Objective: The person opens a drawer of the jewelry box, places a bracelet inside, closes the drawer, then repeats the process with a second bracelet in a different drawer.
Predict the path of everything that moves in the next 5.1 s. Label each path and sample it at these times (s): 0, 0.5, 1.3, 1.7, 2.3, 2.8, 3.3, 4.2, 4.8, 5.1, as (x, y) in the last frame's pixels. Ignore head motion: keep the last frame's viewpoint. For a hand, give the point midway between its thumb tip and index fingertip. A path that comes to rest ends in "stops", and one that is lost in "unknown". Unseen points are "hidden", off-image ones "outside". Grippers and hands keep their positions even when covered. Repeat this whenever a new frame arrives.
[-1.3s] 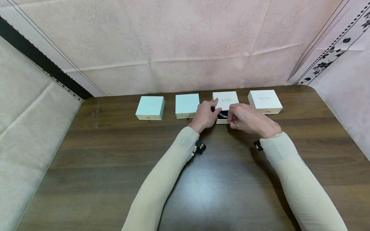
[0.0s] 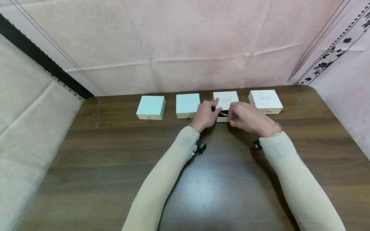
right hand: (231, 121) (231, 120) (230, 119) (230, 118) (230, 117) (230, 115) (230, 114) (230, 112) (228, 113) (227, 114)

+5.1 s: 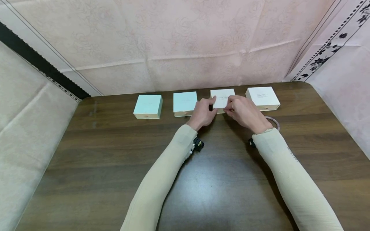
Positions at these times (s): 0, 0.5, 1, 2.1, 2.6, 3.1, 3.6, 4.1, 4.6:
left hand: (216, 102) (216, 102) (215, 101) (218, 96) (229, 94) (240, 95) (249, 97) (253, 98) (254, 97)
right hand: (224, 112) (225, 114) (224, 115) (236, 112) (242, 112) (248, 110) (255, 107) (262, 108) (267, 109)

